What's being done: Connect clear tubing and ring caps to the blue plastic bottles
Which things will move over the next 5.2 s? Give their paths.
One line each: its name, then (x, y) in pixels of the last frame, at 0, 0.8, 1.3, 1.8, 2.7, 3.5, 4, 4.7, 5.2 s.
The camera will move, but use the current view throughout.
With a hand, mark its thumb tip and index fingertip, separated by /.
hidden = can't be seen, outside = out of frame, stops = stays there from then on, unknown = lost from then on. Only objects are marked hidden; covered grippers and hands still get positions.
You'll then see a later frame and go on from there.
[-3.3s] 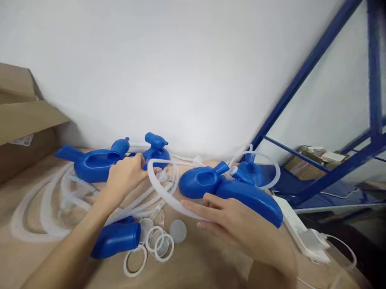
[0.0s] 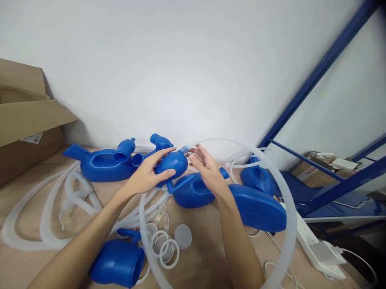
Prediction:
long clear corrugated tube: (291, 217) (287, 219) (323, 189) (278, 218) (267, 218) (313, 198) (312, 199) (295, 209) (302, 202)
blue funnel cup with handle: (171, 165) (171, 170) (164, 179) (180, 175) (186, 186) (187, 169) (192, 170) (198, 155) (197, 158)
clear cap with strap: hidden hidden (142, 198) hidden hidden (158, 163) (157, 161) (163, 198) (176, 192)
white plastic ring: hidden hidden (146, 199) hidden hidden (163, 162) (170, 165) (183, 144) (179, 149)
left hand: (177, 170)/(176, 149) (178, 180)/(178, 152) (171, 171)/(179, 164) (191, 188)/(185, 161) unknown
right hand: (191, 155)/(188, 143) (191, 160)/(189, 168) (191, 160)/(186, 165) (234, 141)/(218, 163) (238, 144)/(232, 172) (192, 170)/(196, 157) (194, 171)/(198, 159) (213, 149)/(205, 151) (210, 152)/(208, 152)

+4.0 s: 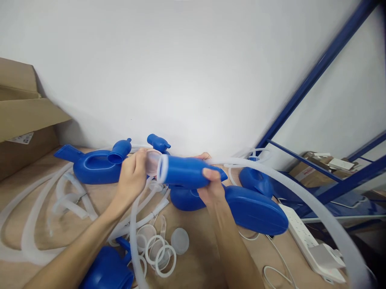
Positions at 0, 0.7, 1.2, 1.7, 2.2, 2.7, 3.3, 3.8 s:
long clear corrugated tube: (314, 204) (295, 213) (302, 206) (314, 201) (325, 189) (326, 195) (339, 196) (315, 204)
blue funnel cup with handle: (188, 172) (195, 156) (194, 159) (192, 168) (219, 170) (238, 151) (225, 158) (180, 177)
clear cap with strap: (152, 163) (157, 202) (172, 195) (157, 188) (156, 196) (143, 214) (122, 244) (122, 244)
white plastic ring: (163, 169) (178, 145) (174, 150) (167, 158) (155, 188) (148, 220) (146, 237) (147, 233)
left hand: (150, 149)/(161, 154) (179, 173)/(180, 166) (174, 167)/(167, 169) (173, 167)/(166, 179) (156, 209)/(145, 212) (147, 230)/(141, 226) (157, 244)/(161, 234) (177, 190)/(174, 157)
right hand: (190, 173)/(195, 161) (210, 150)/(202, 152) (207, 153)/(205, 153) (201, 163)/(202, 158) (233, 161)/(225, 156) (260, 147)/(244, 148) (242, 151)/(236, 150) (201, 179)/(200, 164)

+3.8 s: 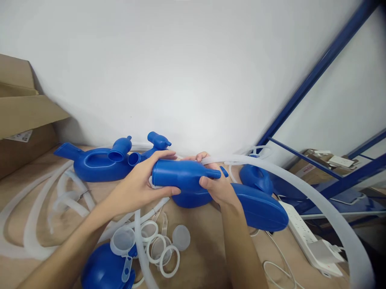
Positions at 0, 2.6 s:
blue funnel cup with handle: (181, 175) (167, 156)
left hand: (179, 188)/(175, 155) (162, 155)/(157, 140)

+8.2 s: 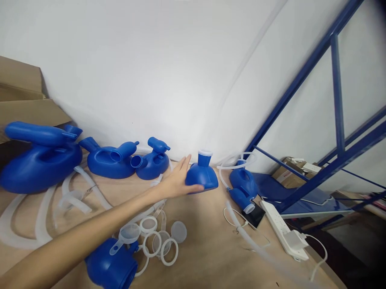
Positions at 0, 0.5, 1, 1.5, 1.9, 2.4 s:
long clear corrugated tube: hidden hidden (273, 219) (238, 250) (238, 254) (242, 249)
small blue plastic bottle: (201, 176) (205, 188) (203, 193) (201, 182) (197, 181) (196, 184)
white plastic ring: (205, 154) (212, 171) (206, 181) (201, 195) (198, 198) (201, 198)
left hand: (202, 188)/(192, 156) (217, 181)/(214, 165) (205, 193)/(214, 174) (202, 205)/(209, 188) (192, 208)/(209, 190) (203, 187)/(207, 191)

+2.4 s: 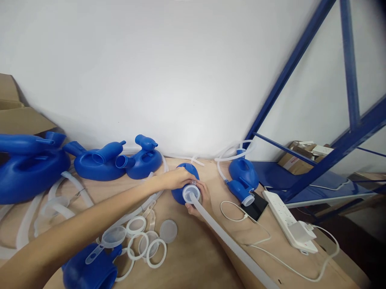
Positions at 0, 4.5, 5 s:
long clear corrugated tube: (235, 247) (219, 147) (214, 124)
white plastic ring: (191, 194) (198, 189) (198, 189)
left hand: (193, 183)/(197, 186) (98, 61)/(92, 72) (77, 88)/(50, 92)
right hand: (185, 202)/(192, 183) (240, 234)/(253, 201) (286, 111)/(268, 127)

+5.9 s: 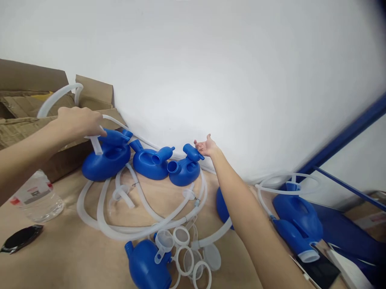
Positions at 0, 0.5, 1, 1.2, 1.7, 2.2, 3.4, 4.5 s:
long clear corrugated tube: (204, 167) (202, 166) (216, 171) (214, 169) (211, 166) (186, 155) stops
small blue plastic bottle: (224, 206) (224, 206) (224, 206) (224, 206) (233, 203) (240, 211) (238, 216) (253, 222)
white plastic ring: (251, 220) (251, 220) (251, 220) (251, 220) (248, 219) (225, 206) (228, 208) hidden
left hand: (120, 133)/(97, 125) (118, 175)/(103, 170) (206, 207)/(200, 203) (209, 213)/(214, 199) (208, 192)/(212, 187) (229, 216)/(221, 212) (228, 216)/(222, 213) unknown
right hand: (210, 133)/(195, 137) (238, 215)/(224, 190) (214, 201)/(211, 194) (214, 205)/(209, 194) (241, 227)/(246, 204) (218, 208)/(221, 196) (216, 210)/(217, 199) (229, 210)/(237, 198)

